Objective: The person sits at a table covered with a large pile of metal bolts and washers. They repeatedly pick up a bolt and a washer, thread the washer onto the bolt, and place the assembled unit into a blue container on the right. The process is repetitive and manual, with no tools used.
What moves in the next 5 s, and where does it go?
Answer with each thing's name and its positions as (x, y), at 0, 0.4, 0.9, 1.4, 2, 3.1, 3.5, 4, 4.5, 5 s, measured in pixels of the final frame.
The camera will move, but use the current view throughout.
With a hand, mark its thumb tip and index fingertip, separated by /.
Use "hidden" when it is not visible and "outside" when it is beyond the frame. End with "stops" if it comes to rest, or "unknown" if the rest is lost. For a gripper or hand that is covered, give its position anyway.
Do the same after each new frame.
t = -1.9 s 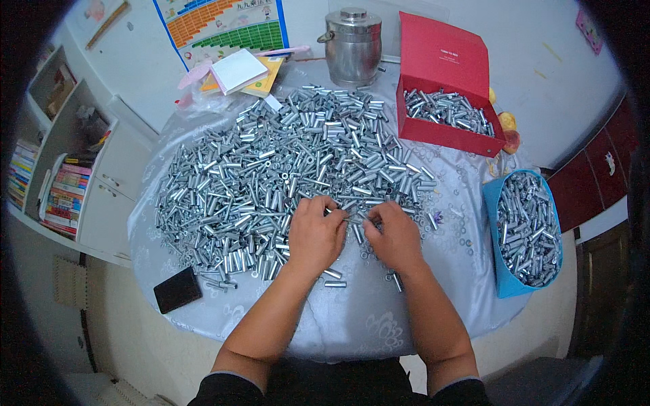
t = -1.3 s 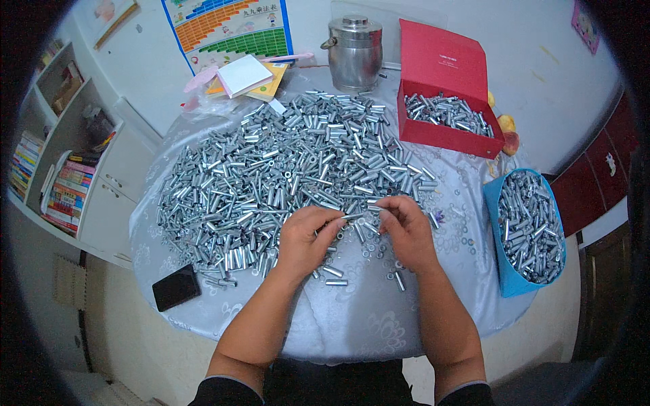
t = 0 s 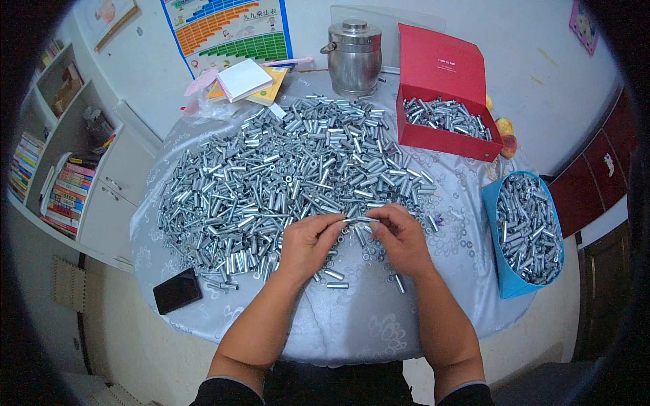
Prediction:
metal bolt: (349, 220) (348, 221) (347, 224) (344, 221) (326, 210) (325, 208) (329, 209) (335, 211) (344, 219) (341, 217)
metal sleeve tube: (370, 219) (366, 220) (360, 224) (355, 221) (335, 207) (333, 205) (336, 207) (341, 209) (351, 218) (348, 215)
flat metal washer: hidden hidden hidden hidden hidden hidden hidden (376, 210) (367, 216) (359, 214)
left hand: (339, 226)/(340, 217) (337, 226)/(342, 214) (343, 230)/(349, 214) (344, 230)/(348, 215) (328, 215)/(331, 204) (325, 213)/(327, 203) unknown
right hand: (375, 226)/(370, 216) (376, 226)/(371, 215) (368, 230)/(368, 222) (371, 228)/(366, 218) (366, 238)/(366, 233) (366, 225)/(370, 222) (366, 229)/(366, 221) (376, 212)/(376, 209) (370, 217)/(369, 212) (366, 220)/(365, 212)

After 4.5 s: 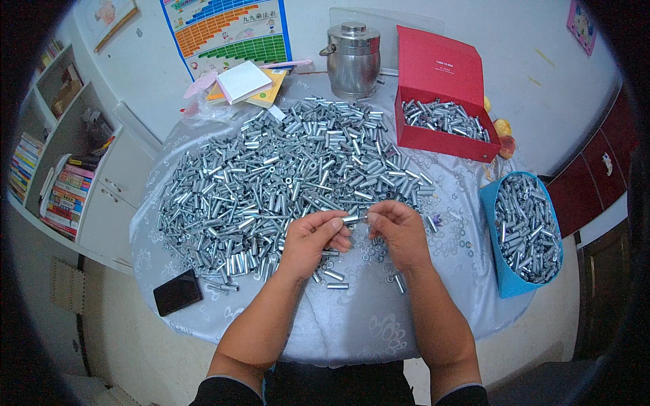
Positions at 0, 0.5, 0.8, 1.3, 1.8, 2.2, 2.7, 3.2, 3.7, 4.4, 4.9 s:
metal bolt: (343, 220) (341, 218) (329, 211) (336, 213) (343, 220) (343, 220) (327, 209) (333, 212) (346, 223) (347, 222) (355, 232)
metal sleeve tube: (350, 219) (348, 216) (336, 209) (342, 211) (350, 218) (350, 218) (333, 206) (340, 210) (353, 221) (354, 221) (363, 231)
small metal nut: hidden hidden hidden hidden hidden hidden hidden (383, 235) (371, 218) (368, 220) (375, 230)
left hand: (337, 221)/(345, 215) (334, 218)/(343, 214) (324, 213)/(333, 207) (328, 214)/(337, 208) (337, 220)/(346, 215) (334, 219)/(345, 215) (320, 210)/(328, 203) (327, 214)/(335, 208) (339, 223)/(348, 218) (340, 223)/(348, 218) (350, 234)/(358, 226)
right hand: (370, 218)/(369, 213) (365, 221)/(365, 213) (366, 234)/(368, 227) (371, 214)/(369, 214) (372, 211)/(366, 211) (364, 221)/(364, 215) (383, 229)/(382, 224) (382, 239)/(380, 233) (377, 217)/(371, 216) (369, 224)/(367, 218) (377, 210)/(375, 229)

